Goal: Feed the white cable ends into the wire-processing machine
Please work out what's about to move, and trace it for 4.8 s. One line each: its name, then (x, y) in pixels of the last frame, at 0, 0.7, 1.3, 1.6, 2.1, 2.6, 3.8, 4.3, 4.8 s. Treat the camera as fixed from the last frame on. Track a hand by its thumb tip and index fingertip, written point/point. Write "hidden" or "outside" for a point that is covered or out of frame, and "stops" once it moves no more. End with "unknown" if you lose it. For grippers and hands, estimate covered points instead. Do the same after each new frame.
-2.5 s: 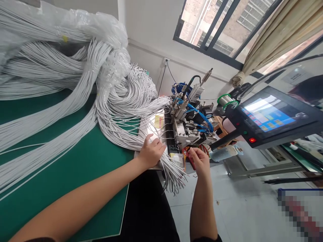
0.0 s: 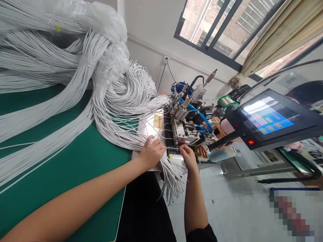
bundle of white cables with stripped ends: (165, 161) (164, 161) (164, 163) (164, 167) (163, 169) (164, 166) (164, 163) (164, 162) (163, 167)
single white cable: (173, 149) (168, 140) hidden hidden hidden hidden hidden hidden hidden
single white cable: hidden hidden (179, 168) (180, 162) (179, 152) (176, 150) (173, 149) (170, 141) (170, 141)
left hand: (162, 149)/(165, 149) (160, 150)/(165, 150) (163, 150)/(168, 151) (168, 156)/(175, 156) (166, 157)/(177, 158) (169, 155)/(171, 154) (162, 148)/(164, 149) (161, 151)/(168, 149) (168, 156)/(173, 156)
right hand: (180, 147)/(181, 152) (188, 159)/(187, 162) (190, 168)/(186, 175) (188, 164)/(187, 166) (186, 147)/(184, 151) (183, 147)/(181, 150) (182, 149)/(182, 155) (189, 161)/(189, 162) (186, 154)/(187, 155)

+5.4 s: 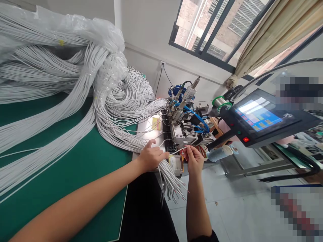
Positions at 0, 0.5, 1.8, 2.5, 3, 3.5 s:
bundle of white cables with stripped ends: (164, 166) (163, 163) (163, 161) (161, 158) (166, 156) (165, 154)
single white cable: (177, 151) (176, 150) (171, 148) (168, 141) hidden hidden
left hand: (167, 155)/(167, 154) (162, 151)/(168, 150) (160, 151)/(163, 150) (163, 153)/(163, 152) (164, 151)/(165, 150) (161, 154)/(164, 150)
right hand: (188, 148)/(185, 147) (185, 150)/(182, 149) (180, 150)/(180, 155) (167, 162)/(167, 150) (170, 166)/(165, 162) (185, 152)/(171, 155)

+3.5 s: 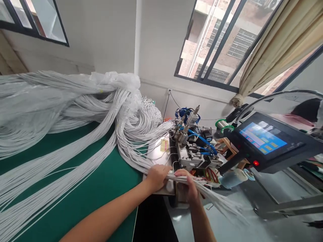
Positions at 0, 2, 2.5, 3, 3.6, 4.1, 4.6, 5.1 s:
bundle of white cables with stripped ends: (172, 177) hidden hidden hidden (156, 156) (156, 155) (160, 159) (159, 166)
bunch of white cables with metal connectors: (163, 128) (162, 120) (147, 113) (141, 120) (155, 128) (155, 128) (155, 134) (155, 134)
left hand: (168, 176)/(171, 172) (168, 118)/(166, 120) (144, 103)/(153, 107) (148, 117)/(149, 117) (159, 131)/(158, 129) (161, 132)/(159, 130) (155, 140)/(158, 143) (156, 135)/(158, 142)

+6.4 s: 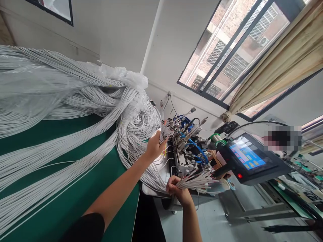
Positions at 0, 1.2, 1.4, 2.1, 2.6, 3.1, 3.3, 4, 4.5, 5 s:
bundle of white cables with stripped ends: (164, 189) (163, 184) (158, 177) (170, 183) (172, 187) (173, 189) (174, 188) (170, 193) (166, 198) (163, 200)
bunch of white cables with metal connectors: (161, 138) (152, 94) (149, 104) (148, 118) (146, 121) (147, 118) (149, 113) (151, 114) (156, 119) (156, 119)
left hand: (166, 138)/(164, 137) (159, 95)/(158, 96) (156, 104)/(152, 102) (154, 124)/(153, 121) (145, 132)/(143, 133) (147, 125)/(144, 123) (157, 112)/(153, 112) (161, 103)/(159, 108) (171, 177)/(169, 175) (178, 179)/(178, 178)
right hand: (169, 185)/(169, 186) (170, 188)/(168, 192) (173, 183)/(170, 188) (175, 179)/(173, 176) (177, 179)/(173, 176) (177, 180)/(175, 170) (177, 181)/(175, 174) (174, 186)/(170, 192) (169, 210)/(166, 203) unknown

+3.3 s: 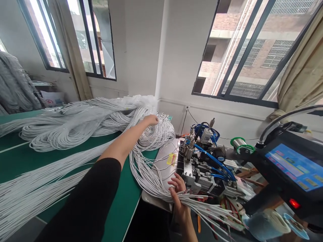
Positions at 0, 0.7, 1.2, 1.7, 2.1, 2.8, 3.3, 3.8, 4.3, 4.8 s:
bundle of white cables with stripped ends: (168, 196) (165, 201) (162, 207) (157, 208) stops
single white cable: hidden hidden hidden (180, 190) (185, 189) (183, 188) (183, 186) (181, 189) (186, 190) (187, 190)
left hand: (159, 122)/(157, 122) (154, 113)/(156, 117) (169, 185)/(170, 183) (176, 188)/(179, 188) (178, 186)/(179, 186) (177, 188)/(180, 190) (177, 185)/(175, 186) (178, 188)/(177, 191) (175, 188)/(183, 190) (175, 189)/(186, 190)
right hand: (172, 188)/(172, 180) (170, 194)/(168, 201) (161, 220)/(160, 212) unknown

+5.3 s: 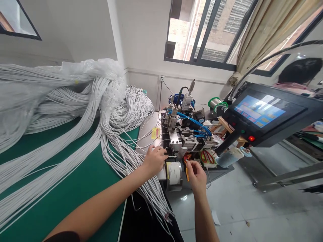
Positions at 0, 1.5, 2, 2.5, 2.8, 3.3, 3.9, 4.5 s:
bundle of white cables with stripped ends: (150, 185) (141, 179) (145, 165) (150, 162) (156, 160) (158, 172) (156, 180) (155, 181)
left hand: (163, 159)/(168, 158) (110, 120)/(101, 122) (117, 100)/(109, 100) (118, 108)/(111, 103) (131, 154)/(145, 139) (155, 159)/(158, 158) (159, 167)/(163, 165) (156, 165)/(166, 163)
right hand: (187, 163)/(186, 166) (138, 199)/(140, 196) unknown

